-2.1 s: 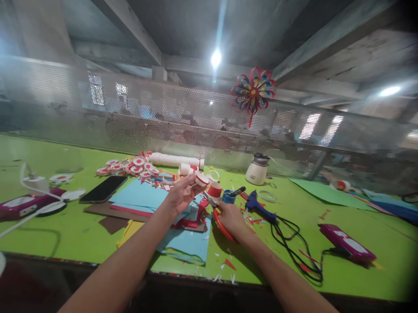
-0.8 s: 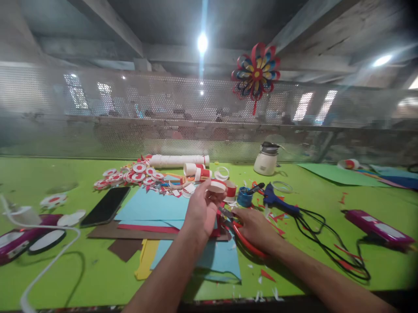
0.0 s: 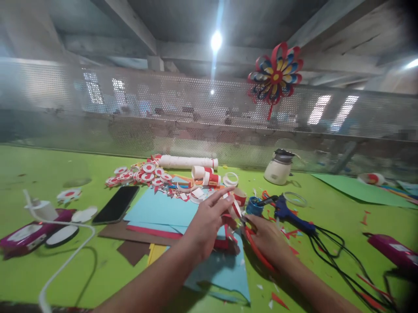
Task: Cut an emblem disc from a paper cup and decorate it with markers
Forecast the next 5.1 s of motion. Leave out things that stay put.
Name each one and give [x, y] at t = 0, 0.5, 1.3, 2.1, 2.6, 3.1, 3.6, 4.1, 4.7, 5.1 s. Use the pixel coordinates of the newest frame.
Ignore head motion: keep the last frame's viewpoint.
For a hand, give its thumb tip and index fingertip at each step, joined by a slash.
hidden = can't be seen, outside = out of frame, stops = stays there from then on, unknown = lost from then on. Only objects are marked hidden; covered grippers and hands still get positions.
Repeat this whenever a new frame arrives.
red and white paper cup base: [234, 207] [225, 193] [221, 187] [232, 194] [236, 197] stops
scissors with orange and yellow handles: [251, 237] [250, 230] [264, 221] [258, 227] [258, 231] [261, 233] stops
left hand: [235, 195]/[236, 187] [232, 187]/[227, 181] [223, 191]/[214, 179] [242, 204]/[227, 184] [245, 208]/[230, 187] stops
right hand: [244, 227]/[241, 226] [240, 226]/[239, 218] [250, 216]/[243, 213] [245, 224]/[244, 210] [245, 226]/[246, 210] [246, 226]/[247, 211] [246, 226]/[246, 213] stops

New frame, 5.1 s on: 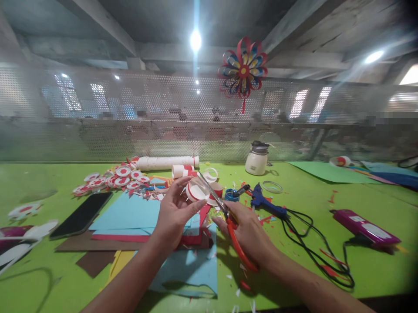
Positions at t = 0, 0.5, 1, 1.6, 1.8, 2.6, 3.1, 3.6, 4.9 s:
red and white paper cup base: [197, 191] [201, 192] [198, 191] [201, 194] [199, 193] [198, 193] [202, 196] [202, 197] [199, 202]
left hand: [205, 201]/[191, 179] [206, 203]/[195, 181] [204, 201]/[194, 181] [206, 203]/[198, 183] [202, 199]/[196, 183] [199, 197]/[199, 186] [202, 200]/[203, 188] [199, 197]/[198, 190] [193, 191]/[198, 194]

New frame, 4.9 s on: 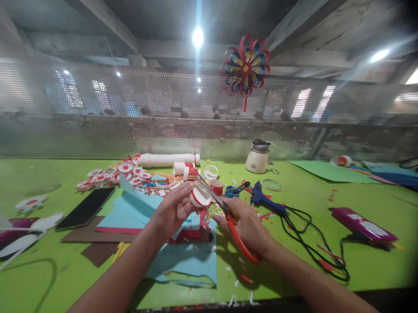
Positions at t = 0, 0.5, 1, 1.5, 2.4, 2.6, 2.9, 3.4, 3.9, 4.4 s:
red and white paper cup base: [200, 197] [202, 198] [201, 198] [198, 196] [204, 188] [203, 189] [202, 189] [201, 192] stops
left hand: [194, 185]/[199, 189] [196, 189]/[201, 195] [195, 187]/[202, 196] [193, 184]/[198, 189] [202, 191]/[205, 181] [199, 190]/[203, 182] [197, 189]/[202, 185] stops

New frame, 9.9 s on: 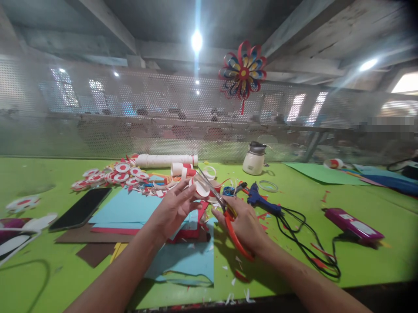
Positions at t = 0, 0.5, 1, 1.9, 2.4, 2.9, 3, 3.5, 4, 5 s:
red and white paper cup base: [200, 187] [201, 191] [202, 195] [201, 197] [198, 193] [197, 195] [197, 195] [197, 197] [198, 191] [199, 192]
left hand: [199, 188]/[199, 183] [197, 189]/[199, 185] [199, 189]/[202, 186] [197, 189]/[203, 193] [192, 183]/[197, 183] [193, 183]/[199, 186] [193, 182]/[198, 186] [193, 182]/[200, 192] [193, 183]/[199, 183] [193, 183]/[199, 187]

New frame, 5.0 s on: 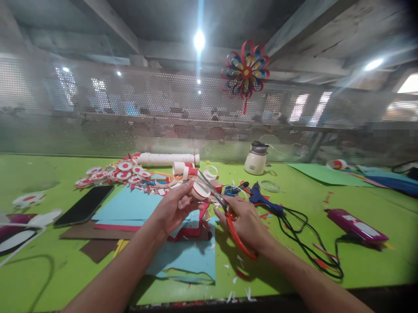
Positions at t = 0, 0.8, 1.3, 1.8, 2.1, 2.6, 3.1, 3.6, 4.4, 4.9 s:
scissors with orange and yellow handles: [229, 216] [228, 216] [230, 217] [230, 218] [230, 219] [229, 219] [230, 218] [235, 213] [233, 216] [236, 212]
left hand: [196, 182]/[201, 186] [199, 185]/[204, 191] [198, 185]/[201, 191] [197, 186]/[205, 195] [196, 184]/[203, 194] [192, 181]/[201, 195] [191, 181]/[200, 191] [191, 181]/[197, 178] [211, 199]/[202, 177] [198, 192]/[195, 174]
right hand: [217, 211]/[218, 202] [218, 212]/[218, 200] [218, 213]/[216, 202] [218, 214]/[217, 199] [219, 214]/[216, 200] [219, 216]/[215, 203] [219, 215]/[215, 210] [221, 207]/[228, 218] [224, 195]/[223, 216] [225, 210]/[231, 221]

